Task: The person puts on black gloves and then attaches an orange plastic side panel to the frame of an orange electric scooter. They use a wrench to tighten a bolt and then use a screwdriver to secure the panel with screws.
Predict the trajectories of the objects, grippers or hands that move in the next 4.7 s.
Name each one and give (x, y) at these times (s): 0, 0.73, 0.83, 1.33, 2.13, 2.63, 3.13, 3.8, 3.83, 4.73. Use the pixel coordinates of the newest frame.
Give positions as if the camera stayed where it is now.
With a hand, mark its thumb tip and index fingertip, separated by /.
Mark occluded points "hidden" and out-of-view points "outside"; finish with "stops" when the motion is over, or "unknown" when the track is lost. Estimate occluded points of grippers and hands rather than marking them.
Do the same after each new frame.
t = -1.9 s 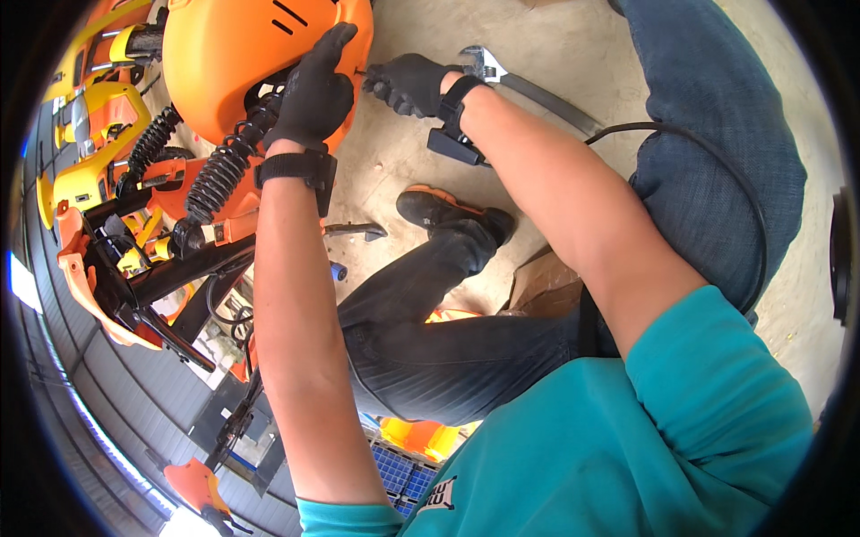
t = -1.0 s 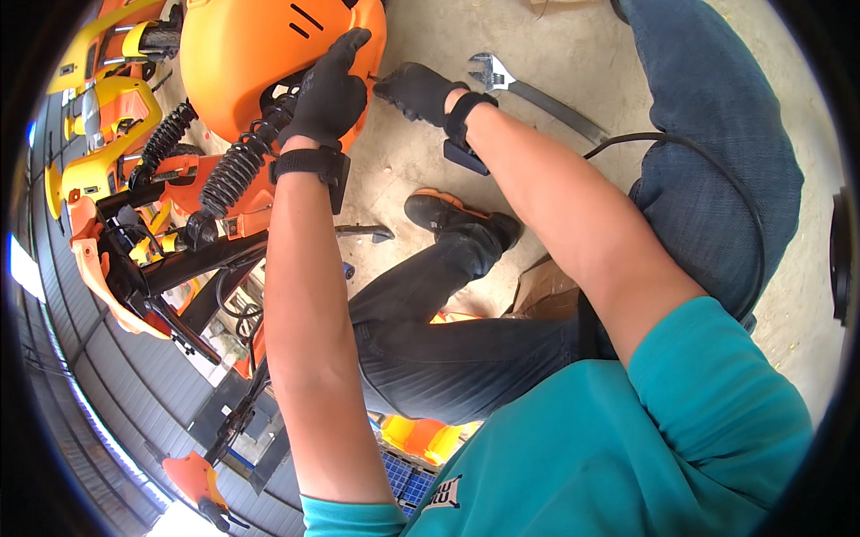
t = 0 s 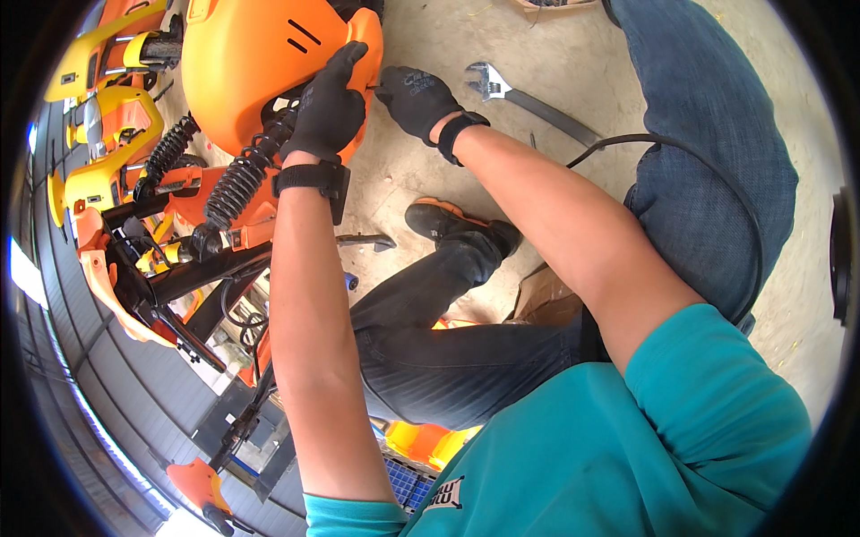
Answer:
left hand: (342, 93)/(363, 49) (359, 96)/(364, 52) (364, 97)/(367, 52) (360, 94)/(363, 49) (358, 95)/(363, 51) stops
right hand: (381, 93)/(385, 83) (382, 91)/(389, 87) (382, 88)/(389, 92) (386, 90)/(391, 87) (382, 89)/(390, 87) (377, 89)/(387, 95) stops

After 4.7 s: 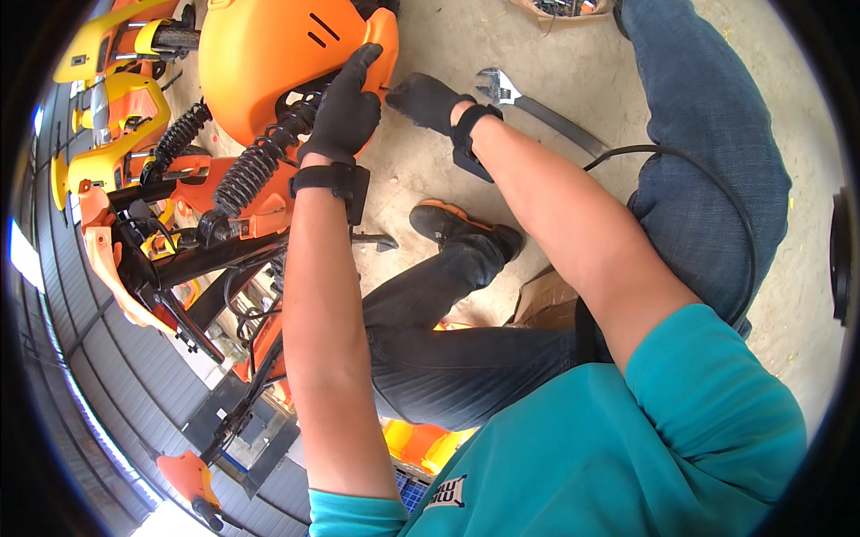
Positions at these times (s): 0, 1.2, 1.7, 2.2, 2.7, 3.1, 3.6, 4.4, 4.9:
small metal screwdriver: (390, 90) (387, 88) (391, 93) (440, 96) (479, 102) (502, 123) (470, 130) (394, 150) (359, 151)
left hand: (365, 96)/(377, 53) (365, 99)/(377, 53) (365, 100)/(376, 54) (359, 168)/(347, 132) (361, 158)/(346, 132) (358, 156)/(348, 132) (349, 152)/(341, 129) (383, 190)/(377, 178) (345, 174)/(364, 168)
right hand: (388, 94)/(395, 102) (390, 88)/(393, 87) (392, 83)/(392, 104) (479, 117)/(482, 125) (477, 106)/(480, 112) (498, 128)/(503, 136) (504, 168)/(504, 154) (397, 169)/(400, 167) (370, 176)/(375, 164)

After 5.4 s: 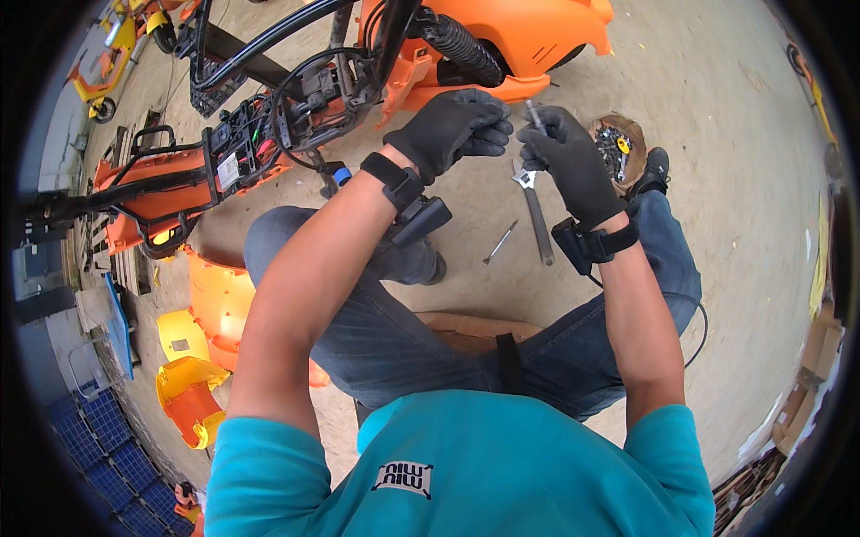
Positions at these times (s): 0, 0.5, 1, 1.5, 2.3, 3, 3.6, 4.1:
small metal screwdriver: (536, 118) (515, 131) (511, 127) (510, 127) (510, 135) (471, 133) (452, 131) (452, 126)
small dark screw: hidden (491, 113) (489, 112) (490, 112) (481, 122) (442, 115) (415, 111) (412, 106)
left hand: (498, 107)/(507, 110) (489, 104)/(500, 105) (486, 101)/(498, 105) (486, 100)/(498, 104) (484, 110)/(490, 116) (451, 109)/(458, 107) (436, 116)/(441, 117) (433, 112)/(439, 113)
right hand: (529, 131)/(525, 121) (514, 148)/(511, 130) (516, 143)/(511, 136) (517, 138)/(510, 137) (510, 145)/(512, 143) (465, 135)/(456, 140) (448, 141)/(450, 145) (450, 126)/(450, 135)

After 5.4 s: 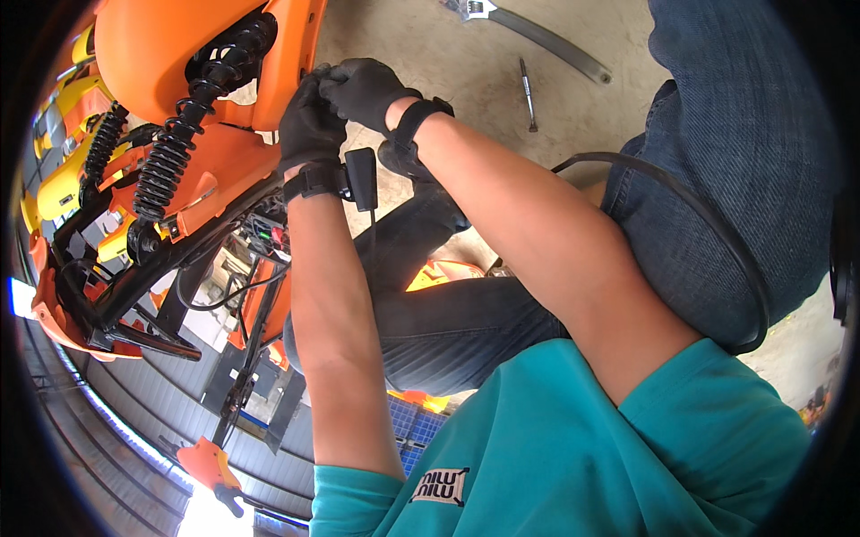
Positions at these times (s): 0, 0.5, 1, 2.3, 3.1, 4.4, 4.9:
left hand: (338, 96)/(328, 69) (326, 80)/(334, 68) (311, 77)/(329, 65) (314, 77)/(330, 67) stops
right hand: (321, 89)/(326, 89) (333, 93)/(350, 80) (332, 91)/(346, 93) (334, 97)/(345, 107) (336, 91)/(347, 90) (336, 87)/(345, 97) (332, 84)/(343, 98)

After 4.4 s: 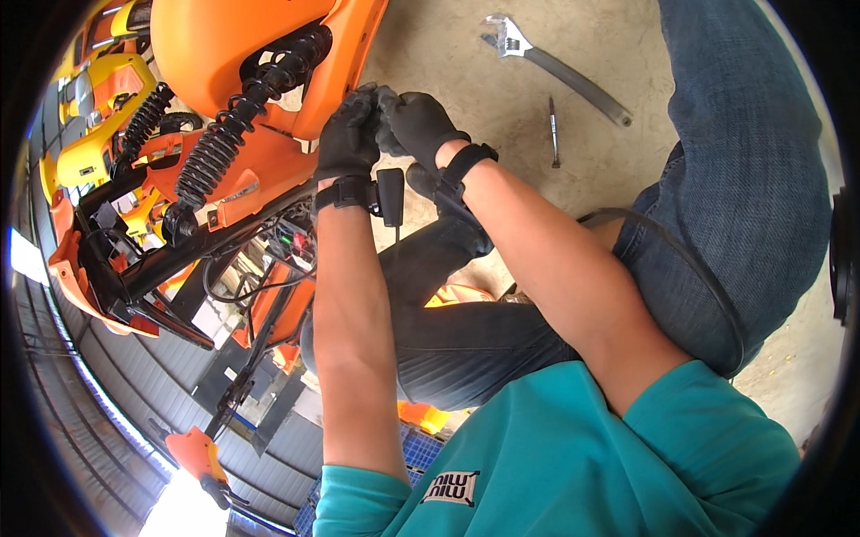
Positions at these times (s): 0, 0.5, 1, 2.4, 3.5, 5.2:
small metal screwdriver: hidden (365, 94) hidden hidden (383, 106) hidden
right hand: (378, 107)/(384, 117) (374, 103)/(383, 118) (374, 106)/(385, 117) (381, 89)/(375, 123) (376, 117)/(391, 106) (376, 95)/(383, 116)

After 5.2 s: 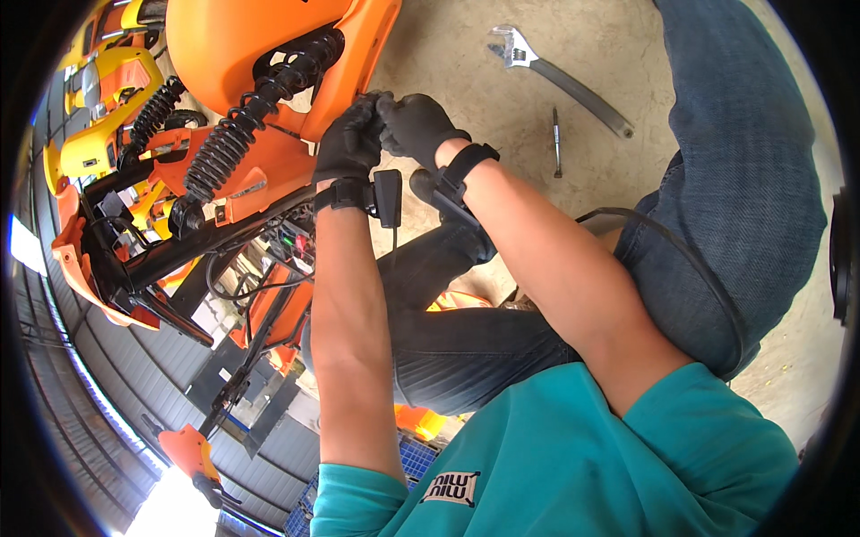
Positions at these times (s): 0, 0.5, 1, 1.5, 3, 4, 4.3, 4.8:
right hand: (385, 100)/(390, 122) (375, 118)/(376, 127) (379, 103)/(382, 121) (378, 107)/(385, 127) stops

